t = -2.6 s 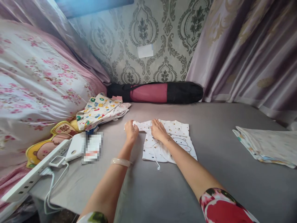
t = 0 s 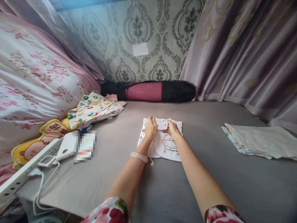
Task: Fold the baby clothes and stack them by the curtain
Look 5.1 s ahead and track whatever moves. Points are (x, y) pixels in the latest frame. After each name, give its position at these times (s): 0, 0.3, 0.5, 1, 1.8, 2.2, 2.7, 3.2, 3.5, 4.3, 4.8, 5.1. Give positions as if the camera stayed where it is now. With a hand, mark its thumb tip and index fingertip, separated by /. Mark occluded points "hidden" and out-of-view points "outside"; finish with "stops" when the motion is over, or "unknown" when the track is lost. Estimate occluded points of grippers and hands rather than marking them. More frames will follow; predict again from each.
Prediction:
left hand: (153, 118)/(155, 118) (152, 123)/(155, 119) (155, 125)/(157, 122) (157, 126)/(154, 121) (157, 126)/(156, 121) (155, 125)/(151, 120) (155, 124)/(150, 119) (156, 125)/(148, 120) (158, 126)/(156, 119) (157, 141)/(157, 132) (160, 151)/(159, 139) (160, 156)/(160, 148)
right hand: (167, 121)/(162, 122) (168, 120)/(166, 118) (161, 127)/(160, 119) (159, 129)/(157, 123) (160, 128)/(159, 123) (161, 127)/(163, 120) (163, 127)/(165, 120) (166, 126)/(173, 122) (164, 127)/(165, 119) (164, 143)/(159, 133) (162, 149)/(158, 138) (163, 153)/(158, 144)

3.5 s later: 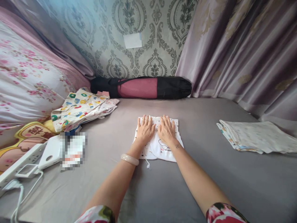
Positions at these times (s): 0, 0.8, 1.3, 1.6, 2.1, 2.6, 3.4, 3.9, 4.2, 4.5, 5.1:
white dotted baby shirt: (158, 139) (158, 139) (158, 139) (158, 139) (159, 139) (158, 139) (158, 138) (158, 136) (159, 133) (161, 130) (161, 128)
left hand: (154, 125)/(151, 118) (153, 142)/(153, 131) (156, 152)/(155, 138) (157, 157)/(157, 148) (156, 160)/(153, 160) (154, 154)/(153, 155) (153, 154)/(158, 152) (154, 148)/(157, 149) (154, 131)/(156, 133) (155, 123)/(156, 124) (153, 122)/(154, 122)
right hand: (160, 125)/(161, 118) (160, 143)/(156, 132) (158, 149)/(154, 137) (159, 154)/(155, 144) (160, 159)/(159, 157) (165, 155)/(161, 157) (188, 157)/(170, 149) (186, 152)/(173, 149) (181, 135)/(178, 135) (179, 126)/(177, 127) (177, 123)/(178, 124)

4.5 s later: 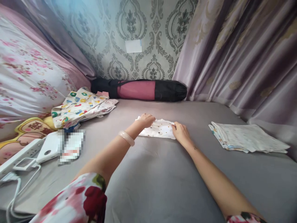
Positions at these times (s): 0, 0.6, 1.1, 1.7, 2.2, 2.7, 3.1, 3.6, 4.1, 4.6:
left hand: (151, 122)/(153, 124) (150, 121)/(151, 122) (139, 120)/(140, 119) (150, 124)/(151, 120) (151, 125)/(148, 120) (145, 124)/(142, 120) (143, 124)/(141, 120) (143, 125)/(140, 120) (144, 124)/(142, 119) (152, 128)/(150, 122)
right hand: (173, 125)/(172, 127) (172, 123)/(173, 124) (175, 125)/(174, 125) (156, 125)/(155, 121) (156, 127)/(157, 121) (164, 127)/(168, 122) (165, 127)/(170, 122) (165, 127)/(169, 122) (165, 125)/(168, 120) (157, 127)/(159, 121)

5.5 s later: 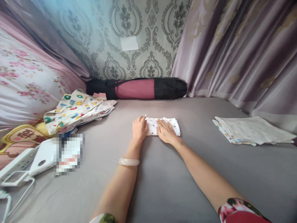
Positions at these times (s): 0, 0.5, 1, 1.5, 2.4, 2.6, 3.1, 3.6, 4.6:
left hand: (146, 122)/(148, 118) (134, 120)/(136, 119) (125, 117)/(126, 116) (122, 119)/(122, 118) (120, 120)/(122, 119) (121, 119)/(122, 118) (123, 119)/(124, 117) (126, 116)/(128, 116) (135, 115)/(135, 115)
right hand: (158, 127)/(156, 122) (150, 126)/(150, 120) (144, 123)/(146, 118) (142, 125)/(145, 119) (133, 123)/(138, 118) (137, 120)/(139, 116) (139, 127)/(139, 120) (142, 124)/(141, 120) (158, 124)/(158, 119)

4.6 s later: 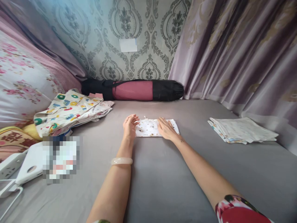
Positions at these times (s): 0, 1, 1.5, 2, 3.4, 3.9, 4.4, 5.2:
white dotted baby shirt: (156, 128) (156, 128) (156, 128) (156, 128) (156, 128) (157, 127) (159, 114) (158, 131)
left hand: (135, 116)/(135, 116) (154, 126)/(153, 123) (153, 125)/(151, 121) (149, 125)/(147, 122) (141, 124)/(141, 122) (142, 122)/(142, 122) (141, 110)/(143, 109) (137, 136)/(145, 136)
right hand: (158, 125)/(157, 120) (164, 125)/(166, 120) (165, 125)/(167, 119) (167, 125)/(170, 120) unknown

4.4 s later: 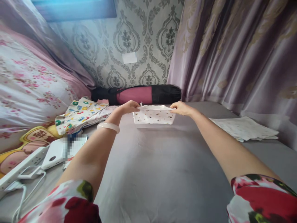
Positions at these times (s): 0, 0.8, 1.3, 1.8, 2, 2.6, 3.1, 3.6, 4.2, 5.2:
white dotted baby shirt: (155, 115) (154, 130) stops
left hand: (139, 111)/(141, 111) (136, 134)/(144, 134) (148, 128)/(149, 127) (154, 129)/(153, 124) (154, 128)/(153, 124) (152, 128)/(150, 124) (149, 127)/(147, 123) (146, 125)/(144, 122) (145, 126)/(144, 122) (140, 126)/(137, 122)
right hand: (171, 113)/(169, 112) (175, 134)/(166, 134) (163, 129)/(159, 128) (156, 129)/(155, 124) (156, 129)/(155, 124) (154, 129)/(152, 124) (156, 129)/(156, 123) (159, 127)/(160, 121) (161, 127)/(162, 122) (168, 124)/(172, 121)

